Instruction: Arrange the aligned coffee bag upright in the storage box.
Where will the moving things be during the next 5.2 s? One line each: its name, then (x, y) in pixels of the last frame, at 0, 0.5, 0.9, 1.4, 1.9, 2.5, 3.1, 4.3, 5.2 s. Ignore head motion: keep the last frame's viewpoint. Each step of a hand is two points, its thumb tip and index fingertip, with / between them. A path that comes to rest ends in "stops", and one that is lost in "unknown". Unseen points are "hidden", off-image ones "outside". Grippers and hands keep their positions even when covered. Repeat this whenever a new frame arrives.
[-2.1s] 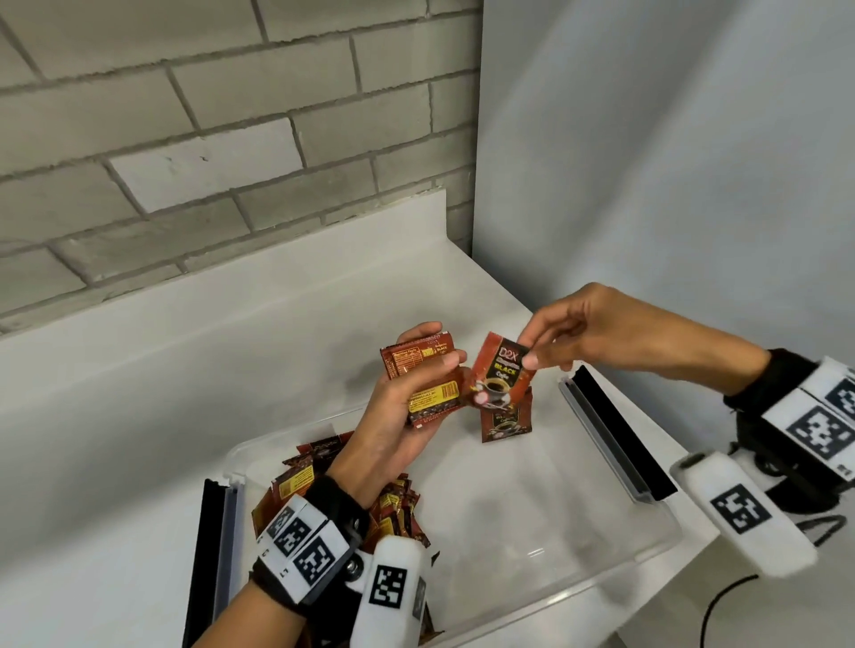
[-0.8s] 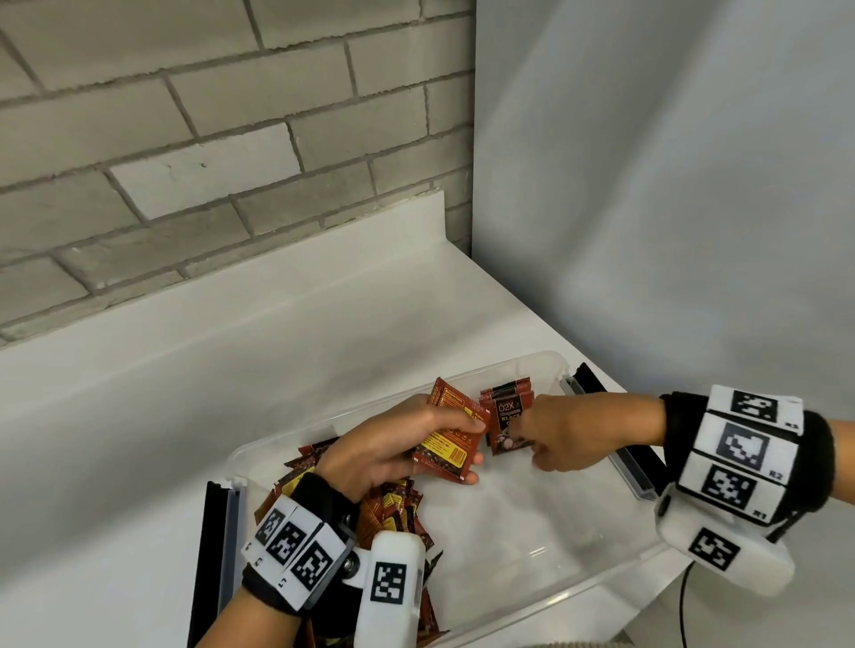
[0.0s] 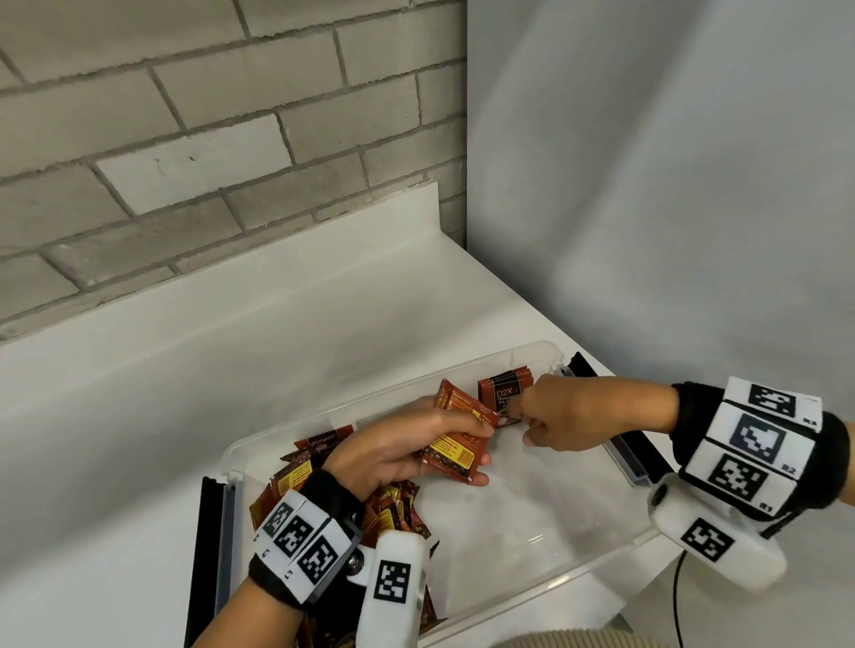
small stack of red coffee sachets: (458, 430) (447, 398) (445, 409) (437, 394) (415, 371) (416, 367) (411, 366) (420, 366) (426, 374)
red and black coffee sachet: hidden (455, 401) (472, 360) (487, 385) (465, 356) (482, 335) (507, 405) (512, 410) (512, 410)
red and black coffee sachet: hidden hidden hidden hidden hidden hidden (423, 377) (450, 368) (459, 331)
left hand: (493, 436)/(491, 422) (481, 395)/(486, 383) (449, 327)/(496, 351) (480, 380)/(488, 369) (458, 344)/(463, 332) (437, 324)/(454, 321) (427, 350)/(436, 317) (451, 354)/(452, 320) (464, 354)/(461, 339)
right hand: (519, 435)/(523, 429) (487, 416)/(487, 395) (492, 365)/(495, 352) (504, 381)/(490, 371) (488, 383)/(483, 384) (515, 334)/(508, 329) (522, 378)/(521, 387) (488, 386)/(481, 364) (495, 339)/(485, 318)

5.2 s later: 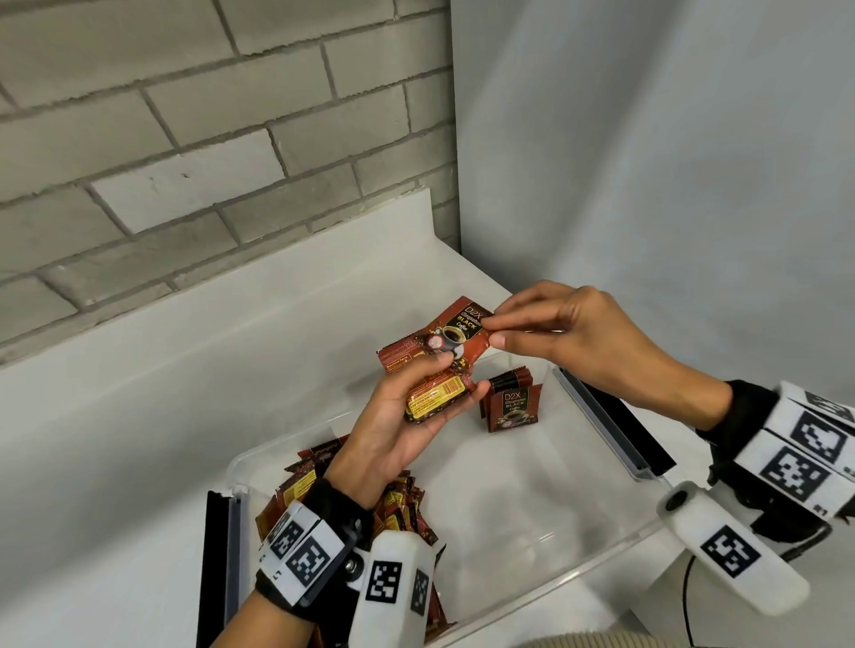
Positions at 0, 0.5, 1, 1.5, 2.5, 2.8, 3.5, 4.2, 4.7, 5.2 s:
small stack of red coffee sachets: (426, 378) (423, 381) (423, 378) (424, 377) (451, 416) (466, 428) (450, 416) (436, 396) (438, 396) (416, 375)
red and black coffee sachet: (457, 334) (463, 333) (511, 376) (513, 406) (512, 408) (511, 405) (509, 404) (511, 406) stops
red and black coffee sachet: hidden hidden hidden hidden hidden hidden hidden (469, 400) (486, 386) (470, 363)
left hand: (463, 356)/(460, 342) (459, 366)/(461, 338) (445, 346)/(456, 329) (450, 348)/(458, 331) (483, 416)/(484, 416) (496, 431)/(496, 428) (484, 419)/(477, 416) (482, 365)/(496, 373) (477, 362)/(487, 370) (450, 357)/(455, 341)
right hand: (493, 341)/(482, 320) (496, 332)/(491, 320) (533, 359)/(529, 355) (527, 385)/(520, 386) (526, 450)/(534, 443) (519, 454)/(519, 440) (518, 451)/(528, 441) (485, 400)/(486, 387) (503, 385)/(499, 372) (495, 395)/(487, 358)

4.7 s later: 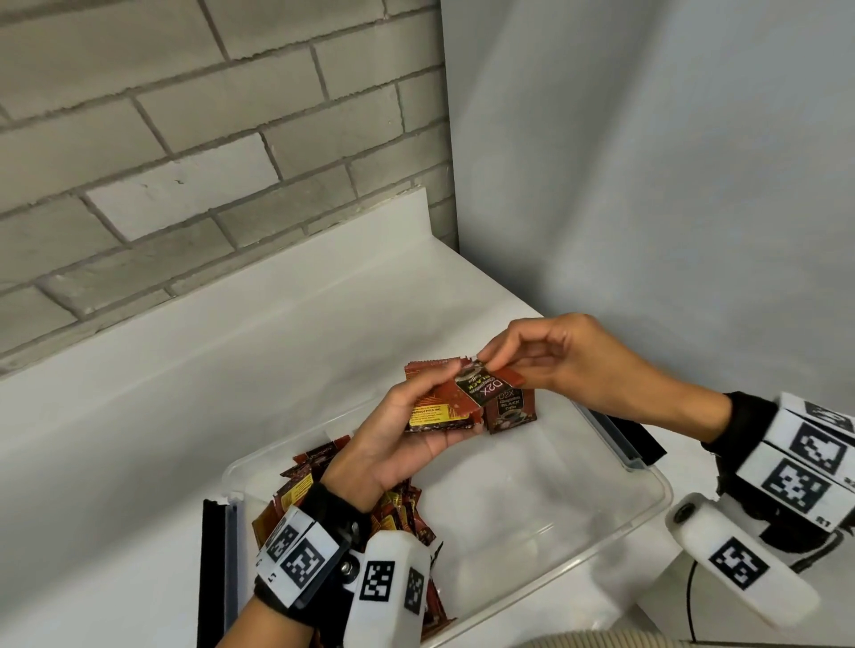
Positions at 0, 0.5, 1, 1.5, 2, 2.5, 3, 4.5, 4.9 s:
small stack of red coffee sachets: (434, 398) (412, 377) (404, 369) (400, 367) (412, 368) (420, 371) (425, 372) (416, 373) (418, 377)
red and black coffee sachet: (481, 387) (465, 364) (480, 347) (509, 408) stops
red and black coffee sachet: hidden hidden hidden hidden hidden hidden (446, 380) (476, 361) (474, 359)
left hand: (472, 363)/(483, 371) (446, 358)/(450, 342) (441, 357)/(438, 329) (419, 349)/(424, 325) (437, 361)/(438, 327) (447, 366)/(445, 330) (461, 371)/(455, 336) (456, 363)/(455, 333) (467, 381)/(461, 352)
right hand: (498, 385)/(494, 373) (491, 396)/(483, 358) (507, 362)/(513, 357) (524, 390)/(520, 385) (550, 419)/(545, 402) (529, 388)/(526, 376) (496, 364)/(504, 365) (486, 403)/(487, 369) (505, 379)/(502, 356)

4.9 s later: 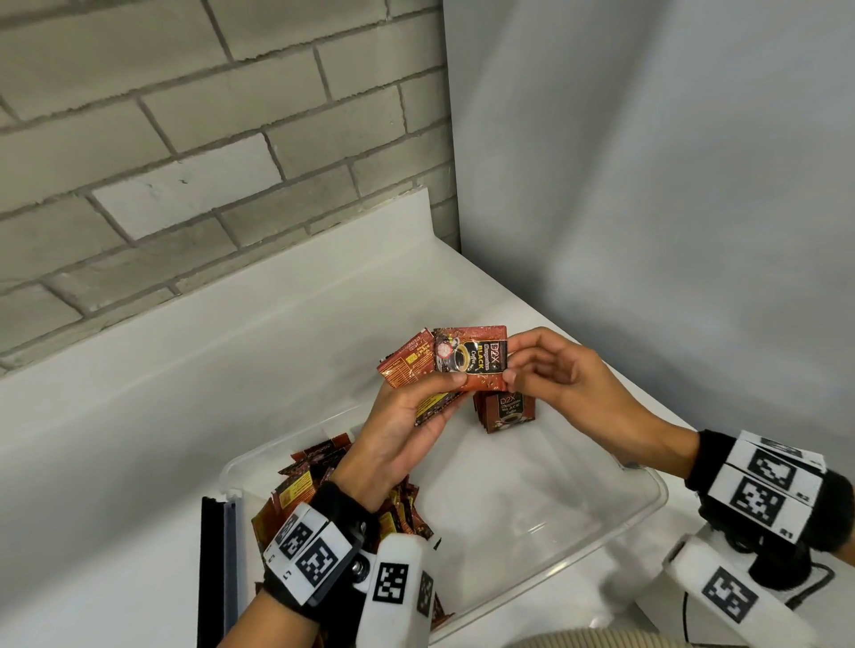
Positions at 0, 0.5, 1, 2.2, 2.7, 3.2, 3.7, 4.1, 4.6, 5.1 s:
small stack of red coffee sachets: (417, 375) (415, 371) (414, 368) (438, 379) (448, 400) (444, 388) (424, 375) (422, 368) (425, 371) (430, 370)
red and black coffee sachet: (472, 358) (483, 350) (504, 406) (512, 414) (512, 414) (512, 414) (512, 414) (512, 414) (512, 414) hidden
red and black coffee sachet: hidden hidden hidden (443, 379) (469, 349) (484, 411) (472, 374) (477, 357) (498, 367) (511, 415)
left hand: (466, 380)/(461, 351) (448, 351)/(451, 332) (433, 350)/(446, 330) (467, 373)/(466, 349) (440, 329)/(478, 343) (477, 379)/(489, 370) (456, 351)/(466, 336) (455, 357)/(459, 335) (462, 366)/(455, 347) (458, 367)/(453, 348)
right hand: (504, 378)/(501, 356) (510, 360)/(504, 350) (516, 394)/(501, 387) (502, 373)/(508, 366) (494, 370)/(490, 361) (504, 379)/(485, 372) (496, 386)/(487, 367) (502, 377)/(508, 374) (522, 365)/(521, 354) (535, 413)/(537, 406)

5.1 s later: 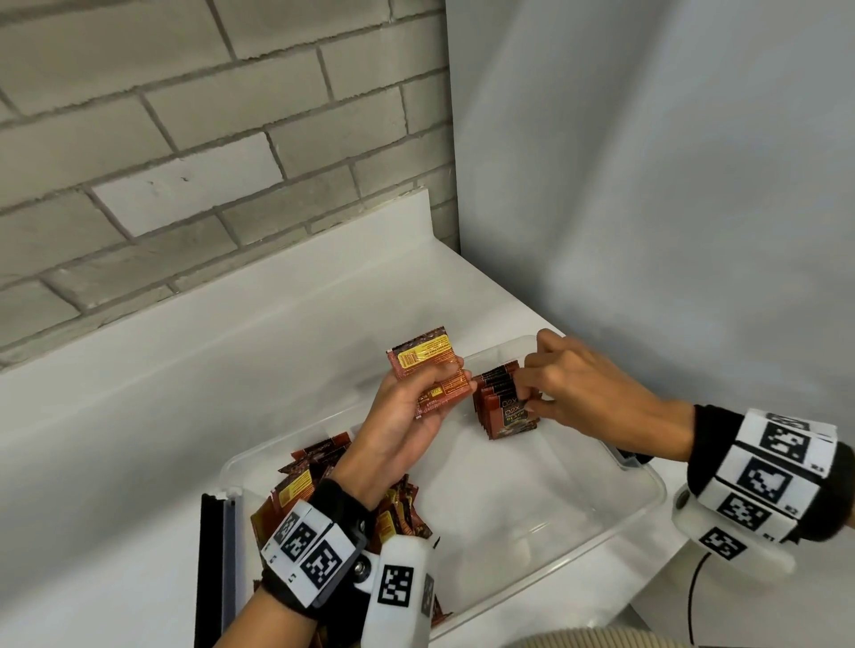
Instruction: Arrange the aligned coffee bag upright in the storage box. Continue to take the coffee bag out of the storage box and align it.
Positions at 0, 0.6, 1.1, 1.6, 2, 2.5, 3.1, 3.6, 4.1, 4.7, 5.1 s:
small stack of red coffee sachets: (430, 370) (441, 365) (467, 375) (485, 370) (512, 386) (520, 417) (514, 414) (515, 414) (524, 407) (561, 408) (569, 406)
left hand: (458, 367)/(454, 348) (466, 373)/(466, 358) (488, 386)/(493, 369) (457, 356)/(474, 360) (485, 381)/(493, 369) (504, 424)/(499, 414) (484, 408)/(530, 366) (462, 432)/(461, 408) (496, 445)/(531, 409) (527, 449)/(548, 426) (430, 466)/(475, 441)
right hand: (534, 414)/(536, 406) (528, 411)/(525, 395) (491, 368)/(485, 358) (523, 401)/(504, 379) (526, 366)/(522, 361) (523, 443)/(513, 439) (517, 446)/(503, 416) (517, 448)/(500, 408) (531, 445)/(515, 419) (555, 440)/(543, 409) (498, 516)/(480, 481)

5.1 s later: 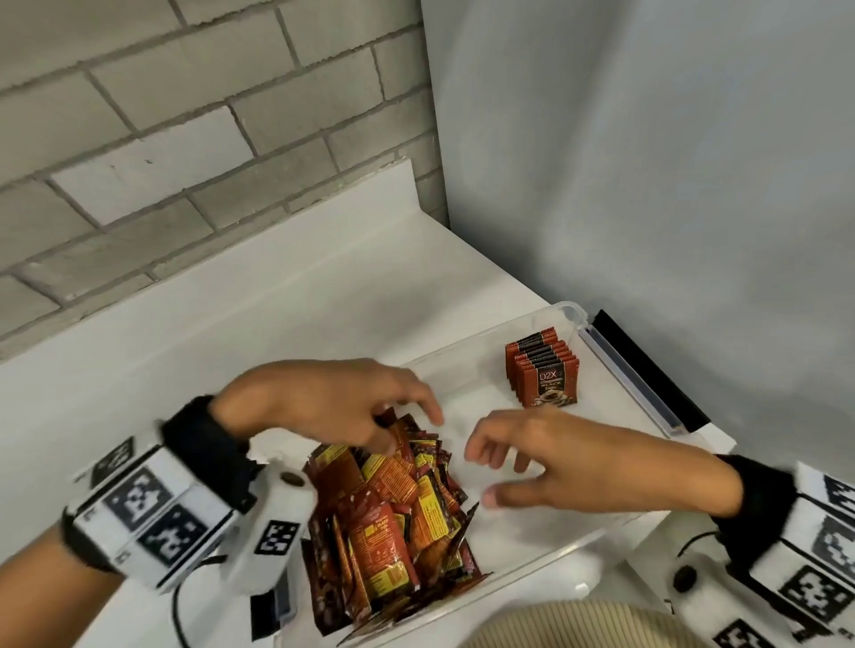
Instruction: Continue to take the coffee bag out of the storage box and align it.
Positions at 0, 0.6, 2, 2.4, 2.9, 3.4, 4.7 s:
loose bunch of red coffee sachets: hidden hidden (364, 514) (395, 434) (514, 408) (553, 350) (617, 360)
red and black coffee sachet: hidden hidden hidden (347, 450) (452, 439) (525, 465) (556, 459)
left hand: (406, 449)/(453, 422) (350, 570)/(414, 508) (370, 499)/(383, 488) (397, 414)/(405, 400) (512, 383)/(506, 335) (480, 313)/(485, 328) (540, 469)/(552, 445)
right hand: (475, 496)/(458, 461) (433, 500)/(418, 465) (473, 576)/(449, 531) (483, 437)/(477, 423) (530, 395)/(515, 362) (564, 335)/(558, 315) (626, 355)/(614, 320)

